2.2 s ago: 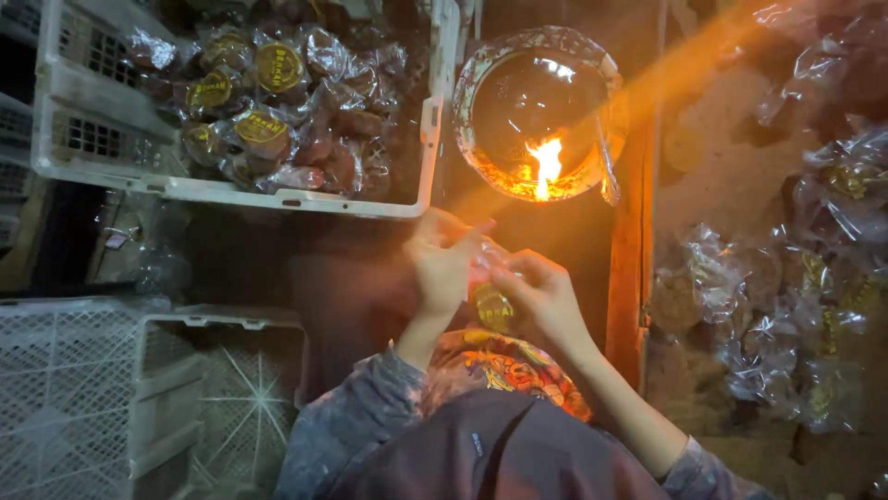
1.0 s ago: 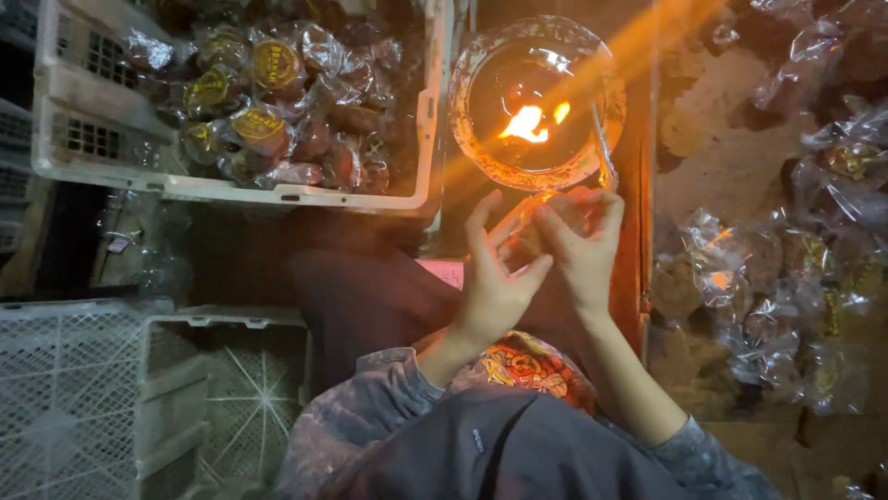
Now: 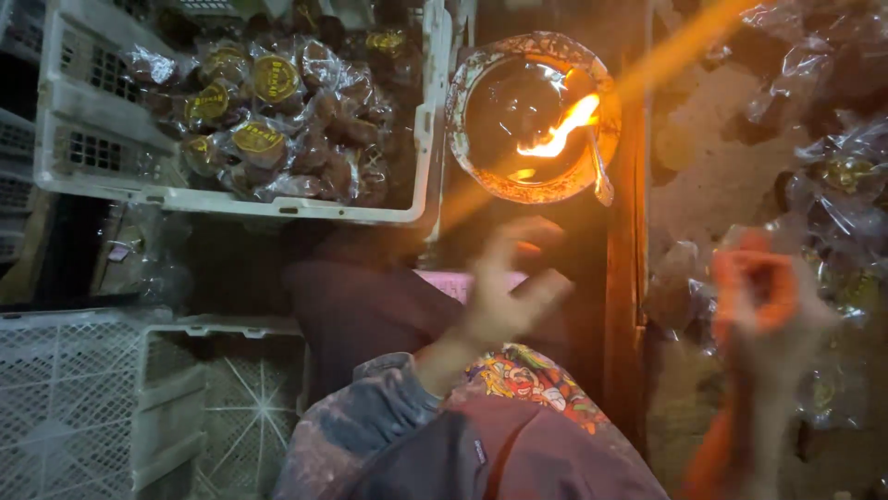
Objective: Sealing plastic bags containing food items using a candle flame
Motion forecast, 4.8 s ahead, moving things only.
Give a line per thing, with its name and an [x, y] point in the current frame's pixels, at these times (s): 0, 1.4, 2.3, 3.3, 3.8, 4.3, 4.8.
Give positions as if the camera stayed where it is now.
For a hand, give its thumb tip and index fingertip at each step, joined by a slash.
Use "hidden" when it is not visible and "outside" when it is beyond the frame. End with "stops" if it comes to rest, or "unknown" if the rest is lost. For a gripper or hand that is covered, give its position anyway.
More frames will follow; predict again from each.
clear bag with round brown snack: [756, 264] [525, 286] [537, 271] [535, 219] [528, 240] [331, 136] hidden
clear bag with round brown snack: [674, 292] [674, 292] [674, 292] [674, 292] [674, 292] [674, 292] [692, 281]
left hand: [557, 280]/[541, 223] [512, 236]/[493, 236] [546, 258]/[541, 262] [519, 221]/[524, 233] [542, 264]/[508, 231] [334, 199]/[286, 177] [407, 204]/[362, 168]
right hand: [731, 262]/[742, 268] [519, 289]/[520, 263] [539, 265]/[532, 259] [534, 186]/[536, 206] [529, 224]/[540, 271] [702, 251]/[692, 219] [715, 280]/[723, 277]

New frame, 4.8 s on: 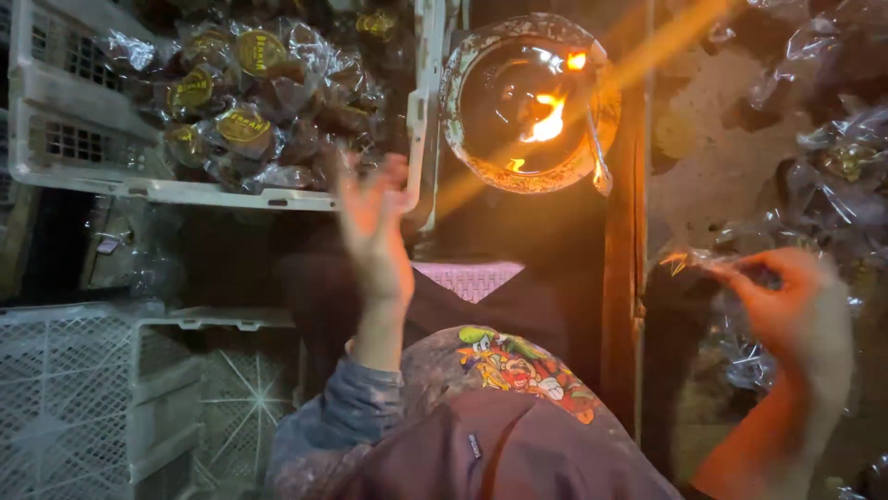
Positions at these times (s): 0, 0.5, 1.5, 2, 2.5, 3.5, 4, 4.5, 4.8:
clear bag with round brown snack: [697, 275] [557, 228] [555, 241] [538, 267] [505, 288] [523, 229] [331, 113] hidden hidden
clear bag with round brown snack: [846, 158] [846, 158] [846, 158] [846, 158] [846, 158] [846, 158] [846, 158] [741, 190] [678, 209]
left hand: [403, 197]/[356, 160] [556, 247]/[551, 228] [556, 307]/[530, 210] [536, 240]/[521, 247] [453, 200]/[438, 210] [528, 251]/[516, 239] [330, 184]/[285, 153] [477, 213]/[466, 177] [593, 282]/[586, 230]
right hand: [717, 272]/[725, 268] [575, 250]/[598, 205] [575, 238]/[568, 243] [561, 240]/[581, 225] [505, 267]/[506, 266] [538, 212]/[551, 249] [837, 179]/[858, 165] unknown

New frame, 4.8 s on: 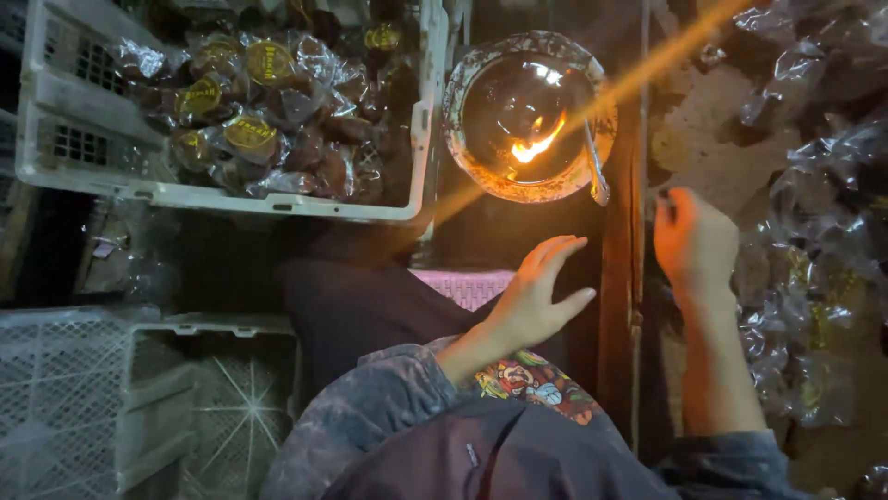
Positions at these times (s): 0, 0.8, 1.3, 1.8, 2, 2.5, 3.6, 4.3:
clear bag with round brown snack: [672, 215] [573, 263] [568, 248] [551, 264] [536, 259] [523, 253] [440, 148] [279, 116]
clear bag with round brown snack: [695, 300] [695, 300] [695, 300] [695, 300] [695, 300] [695, 300] hidden [624, 279]
left hand: [590, 288]/[583, 237] [563, 260]/[550, 237] [573, 312]/[576, 255] [541, 238]/[528, 237] [552, 253]/[540, 252] [422, 194]/[403, 198] [446, 201]/[400, 175] [607, 314]/[582, 228]
right hand: [680, 219]/[684, 214] [642, 243]/[672, 208] [585, 253]/[582, 217] [573, 248]/[616, 232] [554, 249]/[553, 247] [523, 241]/[524, 256] [632, 219]/[627, 204] [658, 278]/[667, 274]

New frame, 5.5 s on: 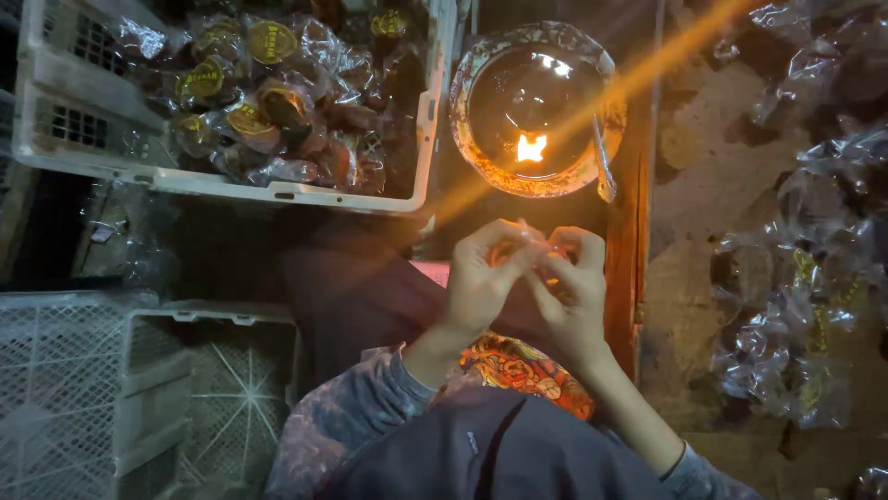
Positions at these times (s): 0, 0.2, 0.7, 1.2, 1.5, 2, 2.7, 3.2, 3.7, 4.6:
clear bag with round brown snack: [534, 261] [509, 287] [543, 207] [533, 222] [543, 225] [495, 208] hidden hidden hidden hidden
clear bag with round brown snack: [741, 269] [741, 269] [741, 269] [741, 269] [741, 269] [741, 269] [720, 269] [678, 291] [560, 233] [577, 252]
left hand: [545, 243]/[535, 245] [519, 221]/[496, 221] [515, 217]/[520, 223] [533, 240]/[507, 221] [550, 246]/[518, 241] [484, 212]/[453, 196] [332, 190]/[295, 169] [577, 279]/[567, 229] [563, 261]/[548, 217] [551, 261]/[537, 252]
right hand: [520, 267]/[529, 268] [506, 273]/[512, 271] [532, 176]/[539, 193] [539, 210]/[553, 247] [556, 209]/[568, 251] [641, 230]/[651, 221] [723, 267]/[767, 249] [683, 274]/[696, 276] [699, 251]/[710, 250] [643, 232]/[603, 271]

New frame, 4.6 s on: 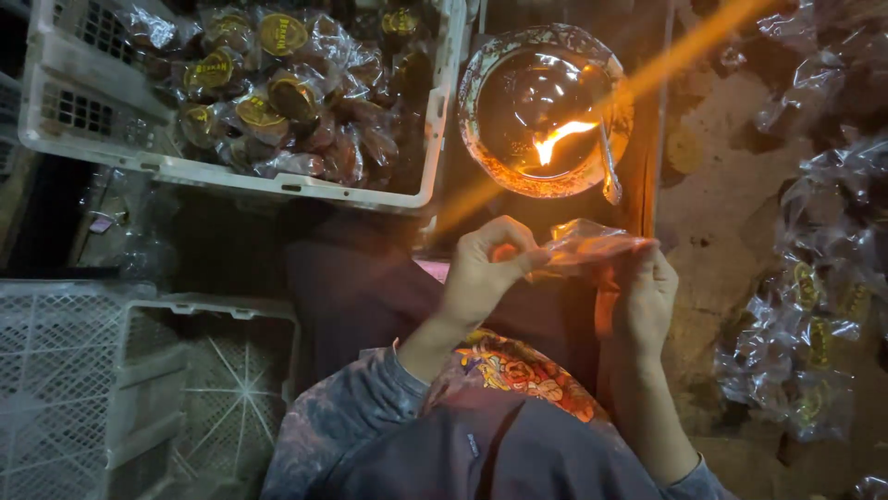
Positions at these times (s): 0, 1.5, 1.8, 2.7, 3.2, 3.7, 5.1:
clear bag with round brown snack: [583, 250] [558, 244] [551, 240] [551, 200] [529, 221] [393, 112] [378, 84]
clear bag with round brown snack: [819, 212] [819, 212] [819, 212] [819, 212] [819, 212] [819, 212] [563, 227]
left hand: [555, 260]/[542, 250] [549, 261]/[538, 252] [544, 240]/[540, 246] [517, 219]/[511, 213] [524, 224]/[513, 223] [401, 200]/[345, 150] [540, 231]/[546, 225]
right hand: [648, 233]/[607, 271] [567, 251]/[561, 252] [574, 250]/[593, 239] [560, 177]/[561, 189] [538, 205]/[555, 232] [740, 197]/[750, 186] [561, 236]/[569, 233]

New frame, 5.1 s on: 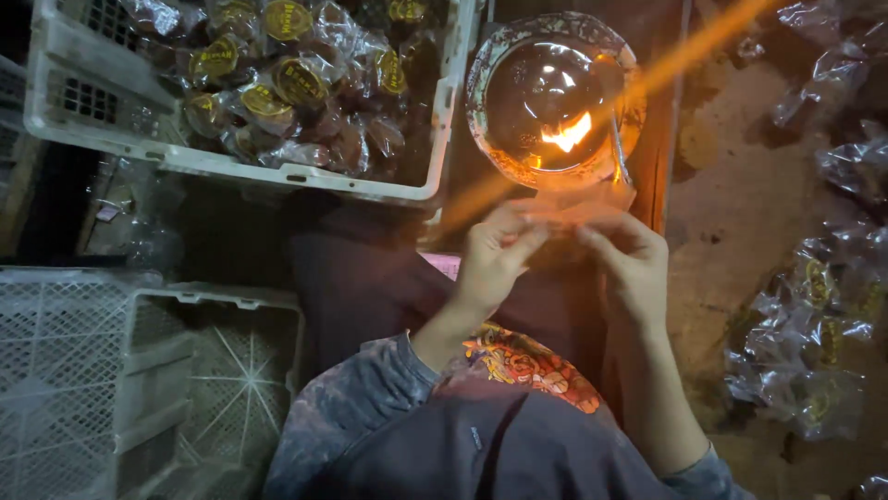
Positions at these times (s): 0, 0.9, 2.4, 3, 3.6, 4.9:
clear bag with round brown snack: [572, 222] [508, 257] [371, 104] [353, 99] stops
clear bag with round brown snack: [813, 283] [813, 283] hidden [786, 300] [686, 304] [594, 249]
left hand: [549, 226]/[555, 219] [490, 196]/[472, 204] [411, 174]/[350, 141] [489, 210]/[459, 166] [606, 296]/[604, 240] [576, 254]/[565, 240]
right hand: [570, 231]/[577, 229] [506, 262]/[509, 266] [739, 259]/[755, 251] [776, 334]/[799, 330] [682, 285]/[684, 246] [598, 248]/[636, 237]

